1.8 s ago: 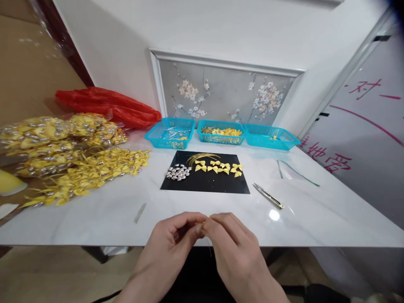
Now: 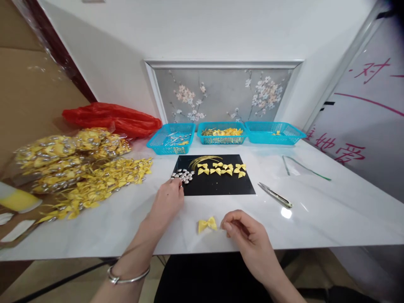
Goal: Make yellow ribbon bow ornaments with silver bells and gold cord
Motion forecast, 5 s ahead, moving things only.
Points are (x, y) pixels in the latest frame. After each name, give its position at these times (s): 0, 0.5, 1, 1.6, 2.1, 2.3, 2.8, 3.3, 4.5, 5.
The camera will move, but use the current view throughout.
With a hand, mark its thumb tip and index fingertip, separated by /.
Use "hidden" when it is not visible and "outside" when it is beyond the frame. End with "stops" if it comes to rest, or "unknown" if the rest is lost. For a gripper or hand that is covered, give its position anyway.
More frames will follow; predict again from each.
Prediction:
small silver bell: hidden (196, 210) (199, 215) (152, 165) hidden hidden hidden hidden hidden hidden
left hand: (191, 184)/(189, 180) (198, 212)/(196, 204) (204, 221)/(198, 215) (157, 162)/(155, 161) (162, 147)/(159, 145) (169, 134)/(166, 131) (186, 155)/(185, 152) (185, 160)/(185, 156) (204, 213)/(200, 211) (208, 221)/(208, 215)
right hand: (225, 221)/(224, 230) (227, 220)/(225, 226) (223, 219)/(220, 223) (219, 220)/(218, 227) (218, 221)/(216, 230) (215, 223)/(213, 232) (217, 225)/(214, 232) (216, 226)/(213, 234) (218, 217)/(211, 222) (217, 219)/(207, 224)

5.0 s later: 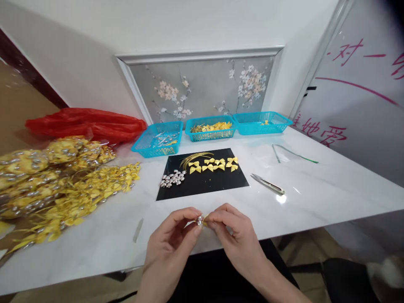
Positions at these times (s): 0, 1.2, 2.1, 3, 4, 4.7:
yellow ribbon bow: hidden (204, 226) (210, 241) (209, 244) (201, 231) (200, 230)
small silver bell: (199, 221) (202, 225) (215, 244) (203, 253) (205, 241) (203, 239)
sewing needle with thread: (205, 221) (205, 206) (219, 179) (237, 183) hidden (211, 234)
left hand: (201, 224)/(200, 218) (200, 226)/(205, 221) (206, 219)/(220, 230) (199, 248)/(209, 245) (200, 232)/(202, 226) (199, 230)/(201, 225)
right hand: (210, 220)/(201, 227) (215, 201)/(213, 208) (217, 180)/(215, 185) (235, 184)/(231, 192) (230, 240)/(205, 237) (231, 240)/(210, 234)

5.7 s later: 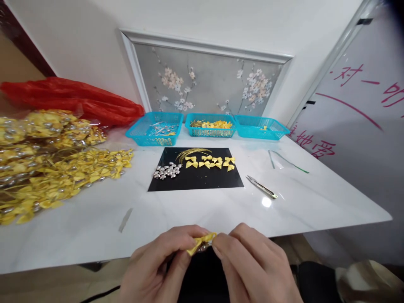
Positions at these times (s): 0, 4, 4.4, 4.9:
yellow ribbon bow: (202, 242) (197, 276) (200, 258) (196, 242)
small silver bell: (203, 247) hidden (203, 264) (191, 256)
left hand: (187, 247)/(199, 247) (192, 263)/(209, 275) (198, 248)/(208, 259) (191, 238)/(196, 250)
right hand: (227, 246)/(213, 247) (211, 258)/(202, 273) (207, 243)/(203, 258) (185, 176)/(195, 184)

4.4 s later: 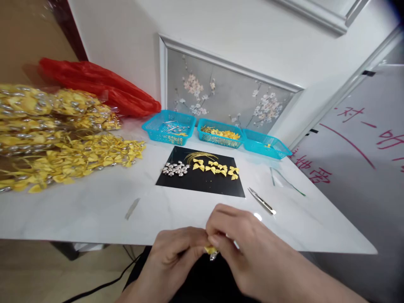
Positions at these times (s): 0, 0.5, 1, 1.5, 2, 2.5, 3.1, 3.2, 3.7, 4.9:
yellow ribbon bow: (211, 250) (211, 234) (209, 226) (204, 223) (209, 224) (212, 228) (214, 233) (212, 230) (214, 229) (211, 232)
small silver bell: (213, 257) (207, 245) (205, 239) (201, 236) (202, 232) (209, 234) (215, 236) (212, 233) (213, 236) (204, 234)
sewing needle with thread: hidden (226, 174) (214, 180) (216, 194) hidden hidden (228, 188) (227, 192) (221, 219) hidden
left hand: (207, 242)/(218, 252) (209, 229)/(210, 241) (204, 221)/(204, 236) (205, 218)/(201, 229) (197, 234)/(204, 227) (210, 223)/(212, 219) (214, 224)/(216, 241) (211, 222)/(215, 236) (198, 240)/(214, 233) (198, 238)/(202, 237)
right hand: (219, 237)/(217, 248) (216, 172)/(222, 181) (215, 183)/(215, 176) (210, 216)/(210, 218) (217, 220)/(220, 237) (219, 226)/(226, 246) (230, 191)/(225, 206) (225, 208)/(221, 223) (225, 232)/(222, 246) (218, 230)/(222, 250)

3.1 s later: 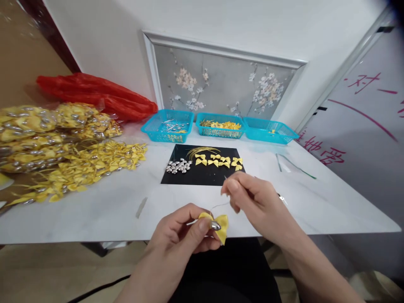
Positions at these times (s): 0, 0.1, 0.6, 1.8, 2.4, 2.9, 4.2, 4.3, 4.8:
yellow ribbon bow: (215, 224) (213, 221) (214, 220) (211, 223) (209, 228) (210, 228) (213, 250) (211, 250) (207, 221)
small silver bell: (215, 226) (213, 223) (213, 226) (204, 225) (206, 232) (208, 235) (206, 253) (204, 252) (208, 229)
sewing needle with thread: (225, 178) (225, 183) (220, 210) hidden hidden hidden hidden hidden hidden
left hand: (213, 215)/(217, 231) (211, 214)/(216, 227) (199, 231)/(213, 224) (199, 229)/(202, 229) (208, 240)/(203, 202) (207, 236)/(209, 215) (210, 253)/(210, 203) (206, 251)/(211, 203) (207, 221)/(206, 206)
right hand: (228, 182)/(224, 197) (223, 199)/(221, 213) (224, 222)/(222, 235) (218, 221)/(223, 239) (217, 229)/(221, 244) (222, 223)/(219, 242) (214, 231)/(197, 226) (210, 236)/(197, 238) (220, 219)/(221, 232)

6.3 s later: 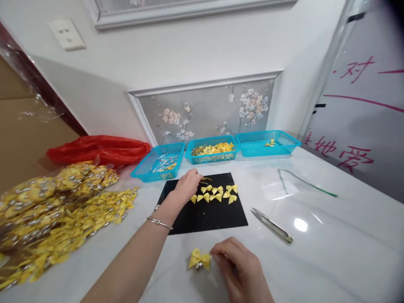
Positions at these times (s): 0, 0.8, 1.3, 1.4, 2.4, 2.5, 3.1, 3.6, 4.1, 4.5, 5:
gold cord piece: hidden (187, 224) (177, 250) (174, 254) (185, 257) (184, 254) (189, 262) (183, 274) (191, 287) (194, 286) (191, 293)
right hand: (218, 251)/(210, 262) (218, 240)/(209, 234) (191, 266)/(184, 278) (194, 259)/(186, 267) (194, 275)/(176, 271) (191, 275)/(175, 278) (202, 250)/(193, 243) (206, 259)/(191, 256) (200, 277)/(194, 267) (200, 283)/(193, 266) (200, 291)/(189, 276)

